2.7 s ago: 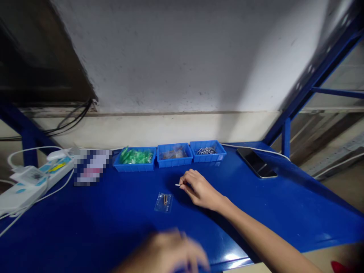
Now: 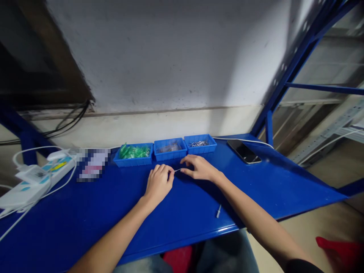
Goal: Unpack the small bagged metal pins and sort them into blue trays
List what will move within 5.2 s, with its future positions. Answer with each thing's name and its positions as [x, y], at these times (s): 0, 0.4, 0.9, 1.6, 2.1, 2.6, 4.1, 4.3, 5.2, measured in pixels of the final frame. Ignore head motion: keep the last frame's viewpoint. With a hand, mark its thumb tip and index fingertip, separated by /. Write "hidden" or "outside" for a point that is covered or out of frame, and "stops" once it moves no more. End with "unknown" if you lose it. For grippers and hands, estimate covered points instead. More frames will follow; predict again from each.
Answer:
small clear zip bag: [160, 187] [160, 187] [160, 187] hidden hidden hidden [161, 177] [171, 170] [173, 169]
thin metal pin: [177, 171] [175, 168] [179, 165] [171, 170] [191, 139] hidden hidden hidden hidden
thin metal pin: [192, 176] [192, 176] [192, 176] [192, 176] [192, 176] [175, 173] hidden hidden hidden
left hand: [173, 172]/[173, 175] [173, 170]/[174, 167] [216, 235]/[220, 207] [166, 171]/[168, 173] [177, 168]/[176, 165] [171, 171]/[173, 173] [161, 177]/[159, 175] [166, 171]/[168, 173] [171, 171]/[176, 170]
right hand: [183, 170]/[182, 164] [181, 169]/[182, 170] [183, 166]/[183, 167] [175, 170]/[176, 175] [195, 144]/[195, 149] [181, 171]/[178, 166] [196, 152]/[201, 156] [177, 161]/[178, 175] [175, 162]/[174, 170]

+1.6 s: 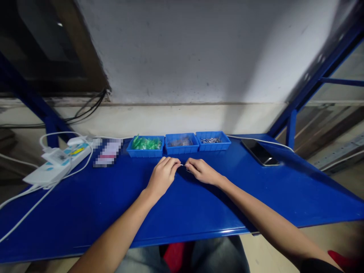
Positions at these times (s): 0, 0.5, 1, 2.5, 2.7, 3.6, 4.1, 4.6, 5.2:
blue plastic tray: [181, 143] [181, 143] [181, 143] [181, 143] [181, 143] [181, 143] [181, 143] [180, 148] [181, 158]
bunch of small clear bags: [181, 141] [181, 141] [181, 141] [181, 141] [181, 141] [181, 141] [181, 141] [181, 149] [181, 158]
small clear zip bag: hidden hidden hidden [172, 172] [183, 165] [186, 164] [186, 134] hidden hidden
thin metal pin: [183, 165] [206, 135] hidden hidden hidden hidden hidden hidden hidden
thin metal pin: [204, 173] [204, 173] [187, 168] hidden hidden hidden hidden hidden hidden
left hand: [178, 166]/[179, 167] [189, 164]/[187, 161] [182, 167]/[184, 168] [172, 171]/[170, 169] [177, 166]/[179, 168] [183, 166]/[188, 166] [190, 179]/[193, 172] [172, 156]/[172, 149] [171, 157]/[173, 153]
right hand: [187, 165]/[187, 171] [209, 141]/[208, 146] [192, 167]/[189, 162] [209, 150]/[213, 154] [190, 157]/[190, 171] [188, 157]/[186, 165] [191, 139]/[186, 130] [195, 155]/[190, 154] [200, 153]/[194, 151]

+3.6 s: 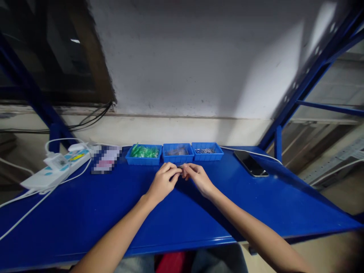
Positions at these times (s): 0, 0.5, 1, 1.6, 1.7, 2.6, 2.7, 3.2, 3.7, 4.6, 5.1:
blue plastic tray: [178, 154] [178, 154] [177, 156] [178, 165] [178, 166] [180, 164] [178, 159] [180, 152] [182, 153] stops
blue plastic tray: [207, 152] [207, 152] [207, 152] [207, 152] [207, 152] [216, 164] [214, 161] [207, 154] [211, 155] [209, 152] [210, 152]
bunch of small clear bags: [178, 152] [178, 152] [177, 157] [177, 165] [178, 165] [179, 164] [178, 159] [185, 156] [190, 158] [188, 162] [188, 171]
pile of metal pins: [206, 150] [206, 150] [206, 150] [206, 150] [206, 150] [219, 165] [216, 162] [206, 156] [209, 156] [204, 164] [206, 172]
small clear zip bag: [181, 171] [182, 143] hidden hidden hidden hidden hidden hidden hidden hidden hidden
left hand: [179, 173]/[183, 173] [184, 186]/[187, 180] [169, 163]/[169, 157] [167, 165]/[170, 161] [167, 165]/[170, 162] [171, 163]/[168, 169] [171, 158]/[168, 162] [184, 161]/[173, 147] [189, 165]/[181, 152] [184, 163]/[182, 149] [182, 163]/[183, 151]
right hand: [184, 165]/[182, 173] [187, 148]/[183, 140] [190, 163]/[186, 162] [195, 161]/[190, 160] [199, 162]/[190, 161] [228, 163]/[227, 161] [225, 160]/[224, 158] [217, 154]/[215, 150] [218, 155]/[214, 152] [216, 161]/[219, 150] [218, 161]/[220, 150]

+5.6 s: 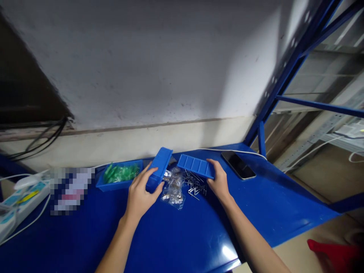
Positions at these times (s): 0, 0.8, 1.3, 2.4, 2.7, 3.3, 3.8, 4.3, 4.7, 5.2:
blue plastic tray: [120, 176] [120, 176] [120, 176] [120, 176] [120, 176] [120, 176] [120, 176] [121, 175] [121, 186] [121, 190]
blue plastic tray: [159, 168] [145, 166] [141, 163] [163, 156] stops
blue plastic tray: [196, 166] [178, 153] [180, 166] [198, 152] [197, 152] stops
bunch of small green bags: [121, 173] [121, 173] [121, 173] [121, 173] [121, 173] [121, 173] [121, 173] [121, 173] [120, 184] [120, 187]
bunch of small clear bags: [174, 188] [174, 188] [174, 188] [174, 188] [174, 188] [176, 194] [171, 199] [171, 199] [171, 199] [174, 190]
left hand: [160, 182]/[157, 169] [144, 176]/[134, 165] [136, 172]/[125, 164] [156, 156]/[143, 152] [157, 154]/[146, 150] [179, 180]/[178, 172] [136, 183]/[136, 178] [110, 185]/[105, 181] [106, 207]/[106, 203] [111, 198]/[93, 181]
right hand: [212, 179]/[206, 161] [193, 160]/[186, 146] [198, 173]/[187, 158] [208, 145]/[208, 147] unknown

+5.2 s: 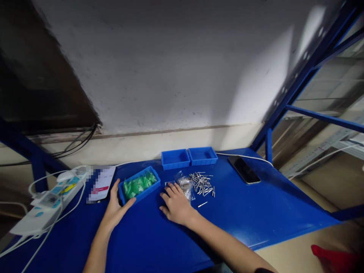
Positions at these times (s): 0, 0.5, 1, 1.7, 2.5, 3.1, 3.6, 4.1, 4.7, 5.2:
blue plastic tray: [140, 187] [144, 189] [149, 193] [143, 194] [144, 204] [144, 204] [140, 200] [145, 199] [147, 200] [151, 201]
bunch of small green bags: [140, 184] [144, 188] [149, 192] [143, 194] [143, 205] [142, 206] [148, 200] [192, 173] [183, 183] [189, 185]
bunch of small clear bags: [185, 189] [189, 192] [187, 204] stops
right hand: [160, 207]/[160, 193] [165, 197]/[164, 190] [146, 206]/[152, 184] [141, 216]/[147, 180] [138, 231]/[144, 198] [135, 233]/[142, 196] [145, 212]/[147, 195] [189, 180]/[191, 169] [177, 203]/[179, 178] [151, 210]/[141, 199]

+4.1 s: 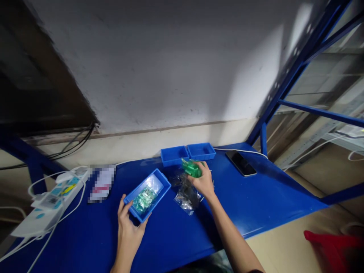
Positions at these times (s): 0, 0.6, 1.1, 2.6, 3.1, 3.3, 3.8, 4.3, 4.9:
blue plastic tray: [147, 196] [149, 197] [153, 198] [148, 185] [148, 185] [148, 185] [148, 185] [148, 185] [147, 177]
bunch of small green bags: [192, 168] [184, 179] [189, 181] stops
left hand: [148, 212]/[133, 201] [149, 213]/[133, 202] [148, 216]/[138, 209] [148, 221]/[130, 213] unknown
right hand: [189, 175]/[190, 165] [179, 197]/[180, 174] [154, 205]/[143, 196] [210, 176]/[213, 173] [199, 172]/[199, 163] [198, 173]/[198, 164] [198, 172]/[197, 163] [196, 170]/[198, 169] [192, 178]/[189, 172]

